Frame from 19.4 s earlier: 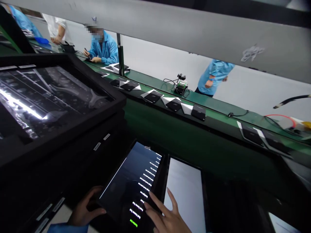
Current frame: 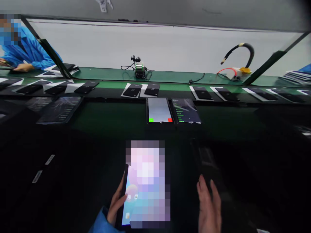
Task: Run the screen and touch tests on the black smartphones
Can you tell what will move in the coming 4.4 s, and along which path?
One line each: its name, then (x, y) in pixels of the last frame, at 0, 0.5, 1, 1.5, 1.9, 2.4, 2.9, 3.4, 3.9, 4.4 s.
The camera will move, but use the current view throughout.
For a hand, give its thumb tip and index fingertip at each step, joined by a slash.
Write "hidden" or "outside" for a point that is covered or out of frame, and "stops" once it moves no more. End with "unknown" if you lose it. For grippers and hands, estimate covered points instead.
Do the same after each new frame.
left hand: (125, 192)/(123, 175) (136, 202)/(121, 173) (135, 196)/(120, 172) (120, 201)/(116, 173) (121, 201)/(116, 174) (121, 201)/(116, 175) (121, 199)/(117, 175) (121, 200)/(117, 175) (122, 196)/(116, 174) (121, 196)/(117, 174)
right hand: (205, 195)/(210, 181) (185, 197)/(184, 186) (171, 199)/(170, 188) (164, 202)/(160, 187) (162, 201)/(159, 186) (138, 229)/(133, 203) (160, 198)/(159, 179) (170, 192)/(169, 177) (158, 196)/(155, 179) (152, 202)/(148, 184)

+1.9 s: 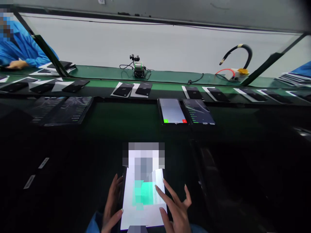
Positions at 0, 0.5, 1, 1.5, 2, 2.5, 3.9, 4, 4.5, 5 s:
right hand: (162, 206)/(158, 189) outside/(131, 207) (160, 202)/(159, 183) (170, 195)/(169, 180) (157, 199)/(154, 182) (151, 206)/(147, 188) (143, 208)/(141, 192) (147, 194)/(146, 177) (156, 204)/(151, 196) (149, 176)/(149, 159)

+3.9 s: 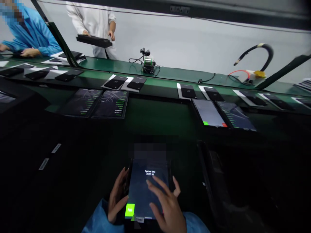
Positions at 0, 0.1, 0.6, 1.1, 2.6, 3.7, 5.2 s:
right hand: (149, 200)/(147, 185) (153, 188)/(153, 171) (162, 199)/(157, 191) (155, 171)/(156, 155) (164, 183)/(170, 166) (148, 222)/(150, 213) (176, 177)/(176, 179)

